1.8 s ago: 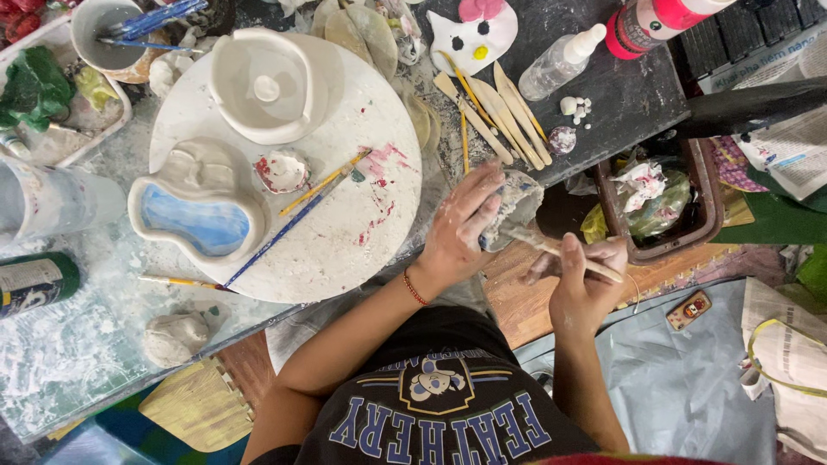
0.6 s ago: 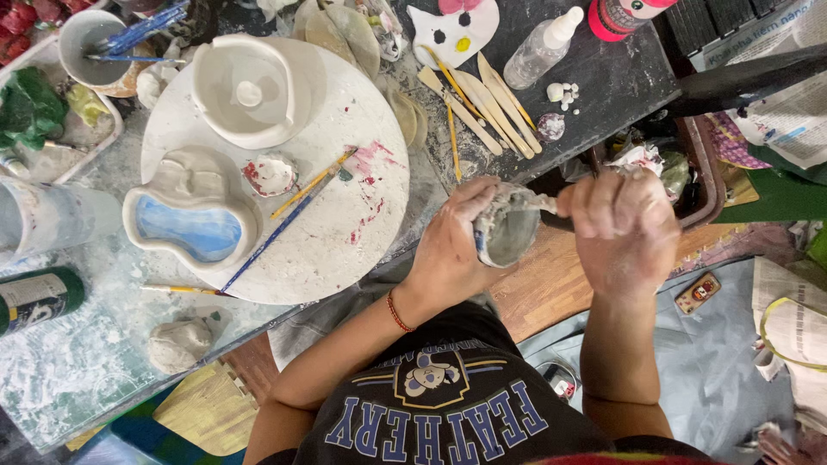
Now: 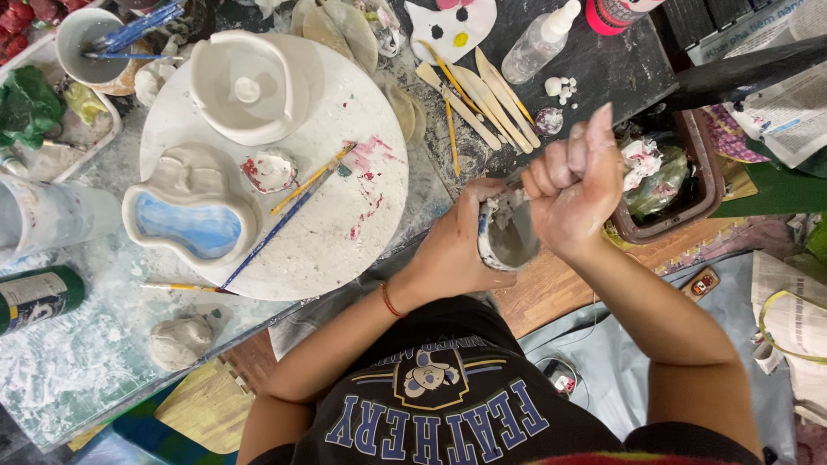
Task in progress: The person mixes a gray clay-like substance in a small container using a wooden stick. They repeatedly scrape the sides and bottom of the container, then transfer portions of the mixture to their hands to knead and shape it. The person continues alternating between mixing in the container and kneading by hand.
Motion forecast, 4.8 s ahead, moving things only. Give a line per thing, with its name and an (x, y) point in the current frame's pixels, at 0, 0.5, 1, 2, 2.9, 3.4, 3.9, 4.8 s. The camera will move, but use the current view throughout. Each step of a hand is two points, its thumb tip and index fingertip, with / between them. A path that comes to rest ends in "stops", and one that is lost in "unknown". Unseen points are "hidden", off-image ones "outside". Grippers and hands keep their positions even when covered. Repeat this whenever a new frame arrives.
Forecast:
small clay-smeared plastic cup: (508, 231) (498, 278) (516, 303) (495, 237) (497, 228) (504, 204) (484, 188) (513, 225)
wooden mixing stick: (519, 191) hidden hidden (554, 224) (526, 257) (512, 252) (542, 261) (552, 222)
soft wet gray clay mixture: (505, 212) (490, 275) (510, 310) (503, 220) (493, 241) (499, 218) (518, 225) (511, 215)
left hand: (518, 274)/(497, 187) (476, 325)/(510, 241) (478, 342)/(518, 285) (504, 277)/(489, 202) (512, 260)/(484, 211) (523, 223)/(473, 205) (518, 206)/(454, 178) (527, 272)/(504, 185)
right hand: (616, 111)/(592, 173) (524, 161)/(533, 210) (506, 214)/(544, 246) (571, 243)/(590, 221) (544, 268)/(547, 266) (528, 250)/(522, 265) (568, 267)/(554, 266) (564, 237)/(573, 222)

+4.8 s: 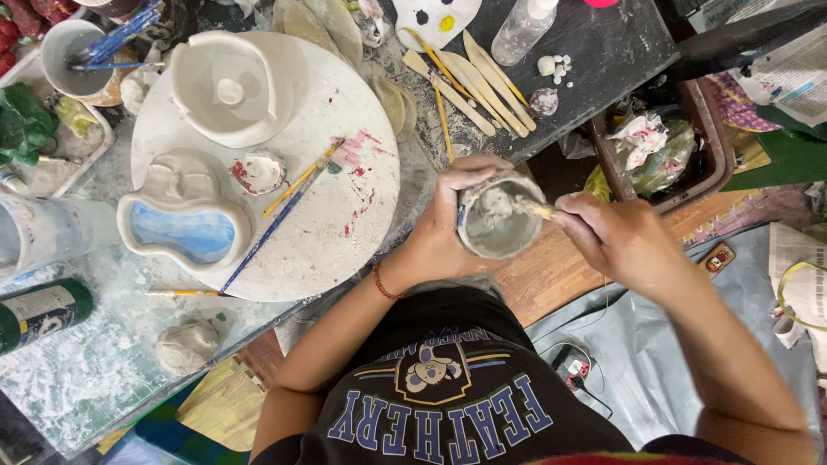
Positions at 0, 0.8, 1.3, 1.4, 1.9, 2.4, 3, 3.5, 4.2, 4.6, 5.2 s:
small clay-smeared plastic cup: (500, 216) (501, 267) (492, 215) (492, 213) (489, 193) (494, 214) (502, 319) (484, 180) hidden hidden hidden
wooden mixing stick: (543, 211) (557, 261) (565, 222) (561, 227) (530, 213) (541, 215) (536, 288) (589, 196) (546, 241) (513, 246) (508, 248)
soft wet gray clay mixture: (499, 205) (514, 277) (515, 204) (511, 201) (499, 187) (497, 202) (497, 313) (563, 156) (518, 210) (460, 237) (446, 242)
left hand: (517, 262)/(487, 176) (472, 317)/(523, 228) (508, 262)/(472, 170) (511, 257)/(467, 173) (515, 227)/(467, 167) (510, 260)/(479, 172) (458, 361)/(530, 274) (498, 227)/(468, 144) (392, 203)/(465, 129) (351, 175)/(460, 105) (329, 192)/(427, 116)
right hand: (556, 225)/(563, 209) (565, 245)/(558, 250) (580, 247)/(600, 232) (565, 246)/(583, 231) (532, 225)/(548, 219) (549, 225)/(562, 217) (555, 282)/(547, 274) (611, 202)/(594, 205) (546, 251)/(566, 234) (508, 251)/(526, 240) (501, 255)/(511, 244)

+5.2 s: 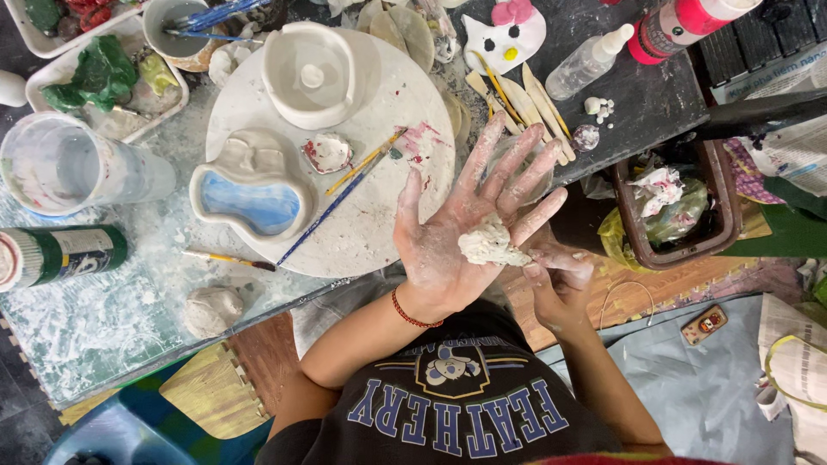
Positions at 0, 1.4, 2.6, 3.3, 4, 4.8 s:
wooden mixing stick: (538, 262) (559, 261) (523, 255) (518, 260) (523, 265) (527, 271)
soft wet gray clay mixture: (488, 243) (453, 236) (494, 239) (483, 240) (479, 242) (478, 249)
left hand: (408, 171)/(503, 120) (469, 202)/(467, 100) (425, 176)/(511, 129) (407, 176)/(502, 126) (402, 176)/(496, 125) (500, 227)/(496, 129)
right hand: (530, 268)/(542, 259) (572, 277)/(583, 267) (524, 265)/(541, 250) (517, 265)/(519, 262) (520, 263)/(523, 266) (530, 272)/(534, 273)

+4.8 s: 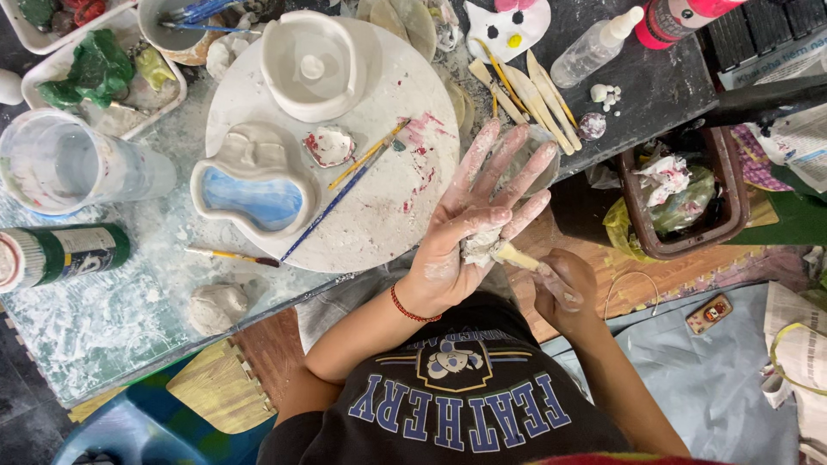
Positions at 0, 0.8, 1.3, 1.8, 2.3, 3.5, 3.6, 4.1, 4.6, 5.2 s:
wooden mixing stick: (530, 265) (576, 254) (516, 264) (496, 252) (498, 253) (495, 242) (495, 241) (498, 254) (538, 241) (547, 181)
soft wet gray clay mixture: (479, 244) (470, 239) (472, 232) (467, 231) (459, 228) (462, 225) (459, 226) (462, 232) (444, 231) (431, 224)
left hand: (502, 221)/(496, 121) (485, 211)/(482, 115) (414, 182)/(482, 121) (398, 179)/(471, 120) (391, 179)/(459, 120) (399, 175)/(460, 122) (392, 172)/(457, 122) (397, 175)/(462, 118) (416, 171)/(437, 122) (390, 166)/(409, 112)
right hand: (533, 267)/(537, 267) (589, 259)/(599, 264) (499, 255)/(517, 249) (492, 240)/(493, 229) (486, 238)/(480, 235) (500, 243)/(500, 232) (501, 234)/(501, 220) (508, 243)/(506, 230) (544, 249)/(547, 238) (559, 188)/(573, 168)

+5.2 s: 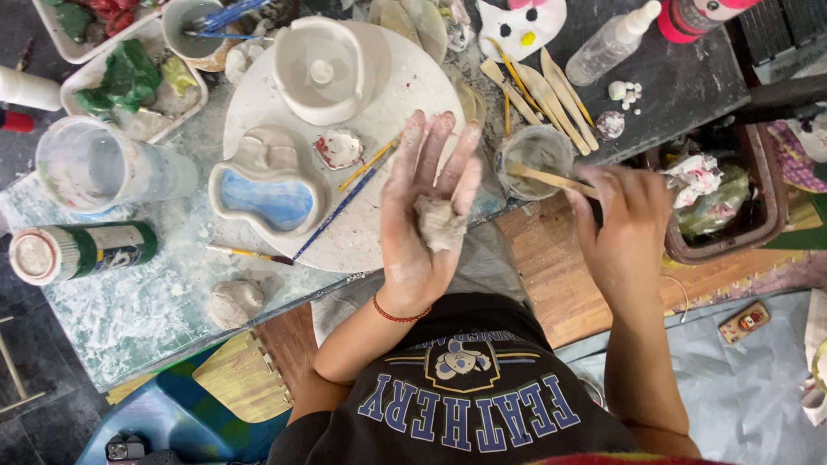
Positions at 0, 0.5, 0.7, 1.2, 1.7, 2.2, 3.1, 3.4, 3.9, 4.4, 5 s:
soft wet gray clay mixture: (439, 223) (476, 237) (490, 241) (524, 238) (507, 235) (516, 212) (506, 236) (469, 240) (249, 306) (162, 340) hidden
left hand: (399, 166)/(420, 111) (364, 184)/(443, 112) (374, 179)/(453, 113) (397, 167)/(454, 110) (405, 217)/(471, 165) (358, 198)/(404, 120) (354, 202)/(422, 127) (352, 268)/(407, 207) (212, 295)/(248, 230) (110, 366)/(151, 314) (68, 406)/(91, 313)
right hand: (573, 190)/(588, 170) (459, 261)/(449, 231) (471, 261)/(476, 228) (536, 257)/(539, 217) (584, 233)/(509, 202) (556, 200)/(501, 183) (539, 225)/(496, 198) (514, 221)/(457, 190) (287, 347)/(258, 231) (203, 345)/(175, 312) (214, 350)/(169, 337)

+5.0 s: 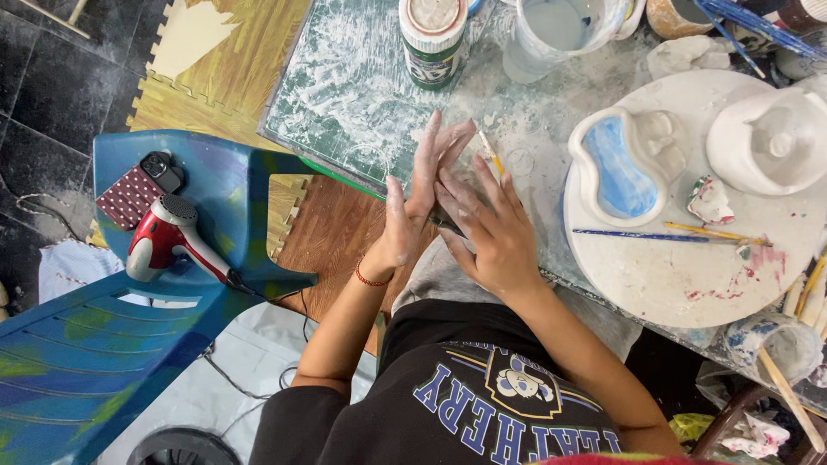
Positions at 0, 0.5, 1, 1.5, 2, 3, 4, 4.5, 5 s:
rounded lump of gray clay: (463, 205) (460, 203) (462, 200) (464, 197) (466, 201) (465, 222) (489, 231) (489, 226) (491, 236)
left hand: (387, 178)/(436, 114) (444, 188)/(436, 122) (510, 200)/(496, 133) (394, 183)/(437, 120) (355, 174)/(399, 121) (446, 214)/(479, 167) (510, 241)/(506, 189) (483, 221)/(492, 171) (472, 252)/(488, 166)
right hand: (443, 231)/(445, 192) (463, 235)/(462, 193) (524, 241)/(519, 200) (448, 243)/(499, 170) (454, 223)/(490, 192) (490, 274)/(519, 193) (528, 259)/(530, 187) (541, 239)/(532, 183) (502, 257)/(524, 214)

